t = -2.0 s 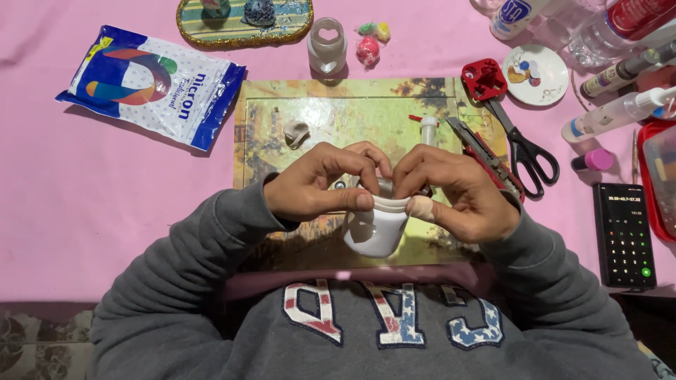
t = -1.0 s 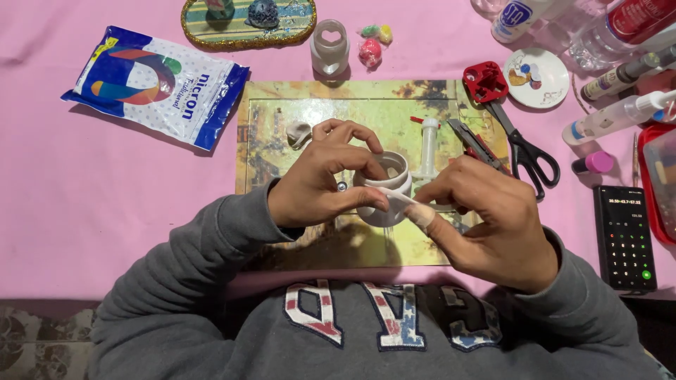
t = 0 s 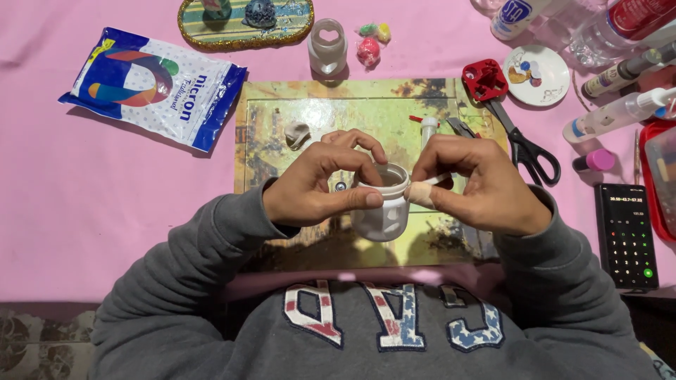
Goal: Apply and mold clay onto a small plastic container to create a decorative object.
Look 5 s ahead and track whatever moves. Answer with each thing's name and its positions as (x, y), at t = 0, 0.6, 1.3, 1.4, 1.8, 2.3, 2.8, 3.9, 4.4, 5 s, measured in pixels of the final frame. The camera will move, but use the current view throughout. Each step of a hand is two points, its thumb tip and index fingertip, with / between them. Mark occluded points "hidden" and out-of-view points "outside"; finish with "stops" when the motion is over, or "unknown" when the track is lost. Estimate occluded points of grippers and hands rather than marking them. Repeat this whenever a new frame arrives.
white clay-covered jar with cutouts: (382, 207) (381, 215) (378, 217) (377, 219) (381, 216) (384, 206) (382, 215) (388, 199) (394, 191) (394, 194)
thin strip of white clay: (401, 191) (386, 199) (386, 194) (384, 199) (402, 200) (405, 197) (397, 198) (388, 189) (398, 186) (405, 196)
left hand: (382, 201)/(377, 199) (377, 205)/(379, 199) (371, 196)/(373, 197) (371, 200)/(373, 201) (380, 211)/(383, 203) (378, 209)/(379, 195) (373, 210)/(378, 204) (365, 203)/(370, 195) (381, 195)/(378, 198) (391, 217)/(364, 109)
right hand: (411, 190)/(416, 187) (397, 202)/(392, 195) (399, 192)/(387, 183) (395, 199)/(389, 191) (410, 203)/(397, 179) (419, 201)/(425, 202) (407, 190)/(397, 152) (445, 202)/(402, 121) (380, 227)/(382, 164) (369, 225)/(404, 159)

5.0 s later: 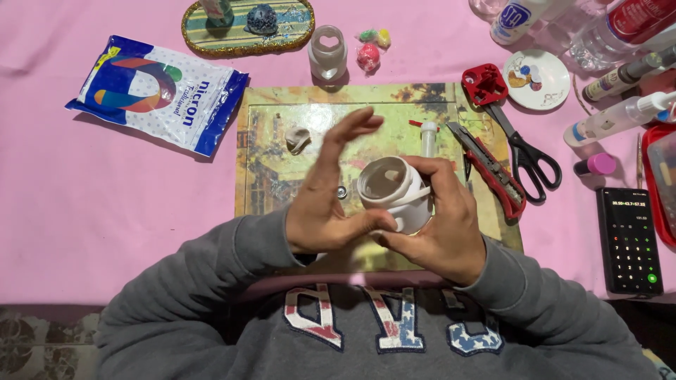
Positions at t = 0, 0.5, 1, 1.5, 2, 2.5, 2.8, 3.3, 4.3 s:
white clay-covered jar with cutouts: (395, 196) (387, 198) (382, 199) (383, 197) (383, 200) (382, 204) (382, 205) (381, 215) (343, 218)
red utility knife: (489, 169) (489, 169) (489, 169) (489, 169) (489, 169) (489, 169) (489, 169) (489, 169) (475, 151)
thin strip of white clay: (407, 198) (401, 197) (397, 205) (401, 201) (400, 196) (399, 195) (398, 194) (398, 198) (379, 216)
left hand: (393, 220)/(364, 112) (379, 200)/(391, 140) (395, 232)/(399, 142) (400, 226)/(398, 143) (398, 226)/(398, 144) (396, 220)/(400, 158) (396, 219)/(400, 155) (387, 198)/(405, 165) (374, 171)/(403, 178)
right hand: (371, 228)/(405, 162) (403, 206)/(403, 164) (407, 206)/(414, 182) (419, 199)/(428, 175) (415, 189)/(427, 166) (408, 192)/(421, 164) (410, 188)/(423, 165) (413, 192)/(408, 171) (477, 170)/(489, 148)

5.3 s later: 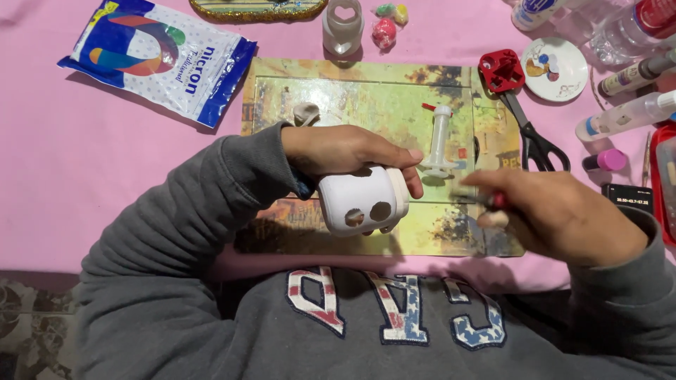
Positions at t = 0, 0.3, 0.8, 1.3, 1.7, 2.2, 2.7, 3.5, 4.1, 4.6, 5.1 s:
white clay-covered jar with cutouts: (362, 202) (362, 205) (361, 206) (361, 207) (362, 207) (358, 204) (361, 207) (382, 181) (373, 183) (374, 185) (374, 172)
red utility knife: (481, 196) (448, 214) (441, 215) (439, 215) (438, 213) (459, 209) (483, 117) (509, 165) stops
left hand: (419, 154)/(420, 197) (423, 159)/(417, 198) (422, 166)/(416, 202) (421, 167)/(418, 202) (422, 168)/(417, 203) (416, 162)/(414, 198) (400, 178)/(420, 174) (408, 175)/(406, 114) (401, 183)/(412, 123) (371, 197)/(414, 133) (380, 226)/(397, 130)
right hand: (487, 226)/(468, 178) (472, 225)/(457, 198) (469, 228)/(454, 200) (477, 222)/(450, 199) (486, 216)/(454, 198) (484, 220)/(474, 190) (492, 129)/(493, 118) (413, 179)/(418, 166) (450, 141)/(453, 137) (389, 138)/(389, 149) (410, 199)/(363, 132)

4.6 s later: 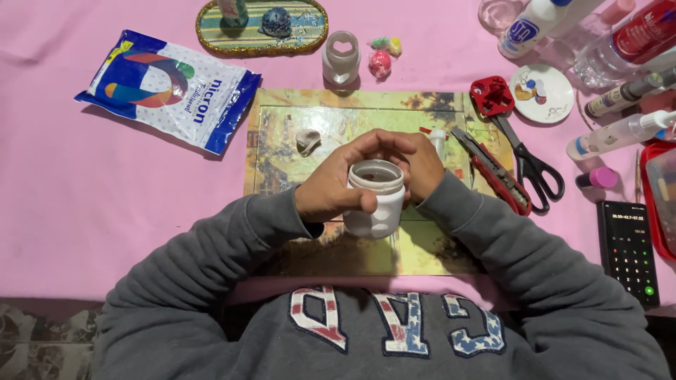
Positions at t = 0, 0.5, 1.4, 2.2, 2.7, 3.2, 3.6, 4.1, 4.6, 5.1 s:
white clay-covered jar with cutouts: (374, 199) (374, 187) (393, 206) (390, 210) (384, 224) (380, 222) (382, 222) (399, 202) stops
left hand: (371, 211)/(411, 149) (380, 239)/(395, 147) (384, 198)/(393, 198) (384, 209)/(384, 204) (370, 227)/(390, 205) (337, 231)/(392, 192) (342, 245)/(391, 206) (391, 208)/(395, 183) (388, 205)/(389, 189) (389, 203)/(381, 202)
right hand: (389, 153)/(390, 163) (409, 213)/(363, 148) (400, 226)/(387, 182) (410, 223)/(377, 184) (416, 217)/(350, 185) (423, 211)/(355, 211) (429, 210)/(354, 206) (413, 250)/(392, 184) (396, 254)/(399, 181) (380, 254)/(395, 173)

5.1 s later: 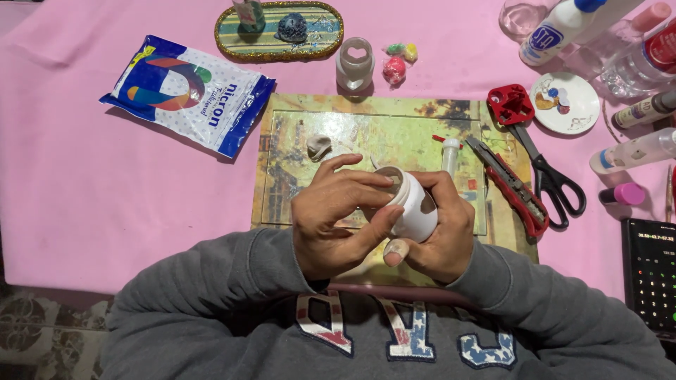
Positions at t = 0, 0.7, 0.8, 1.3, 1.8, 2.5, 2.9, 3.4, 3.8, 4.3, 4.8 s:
white clay-covered jar with cutouts: (407, 207) (408, 205) (406, 206) (405, 212) (397, 226) (395, 224) (393, 230) (394, 237) (394, 228) (410, 200) (401, 193)
left hand: (399, 208)/(391, 207) (404, 210)/(387, 207) (404, 211)/(382, 209) (397, 221)/(396, 198) (379, 246)/(393, 196) (358, 222)/(398, 183) (384, 204)/(397, 204) (384, 209)/(396, 211) (381, 195)/(404, 189) (391, 212)/(414, 152) (399, 231)/(415, 171)
right hand: (389, 258)/(408, 179) (393, 255)/(409, 182) (395, 254)/(403, 183) (431, 233)/(392, 203) (437, 220)/(371, 214) (441, 212)/(366, 214) (440, 217)/(372, 223) (436, 193)/(371, 237) (441, 182)/(372, 235) (444, 170)/(381, 182) (460, 202)/(379, 189)

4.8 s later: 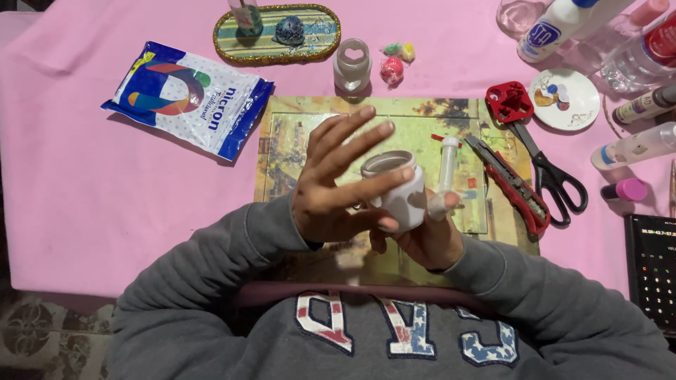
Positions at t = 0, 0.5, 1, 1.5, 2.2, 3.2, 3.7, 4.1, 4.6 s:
white clay-covered jar with cutouts: (396, 193) (395, 200) (401, 203) (398, 208) (408, 195) (403, 200) (396, 201) (393, 204) (393, 215)
left hand: (393, 230)/(407, 171) (391, 228)/(412, 175) (410, 227)/(425, 184) (394, 235)/(412, 184) (375, 257)/(400, 178) (384, 222)/(389, 190) (393, 222)/(390, 200) (386, 203)/(391, 191) (364, 248)/(411, 179)
right hand: (455, 201)/(375, 189) (444, 218)/(373, 195) (433, 222)/(377, 191) (439, 219)/(372, 205) (459, 183)/(387, 178) (445, 173)/(373, 197) (438, 227)/(371, 174) (430, 224)/(362, 189) (449, 216)/(371, 205)

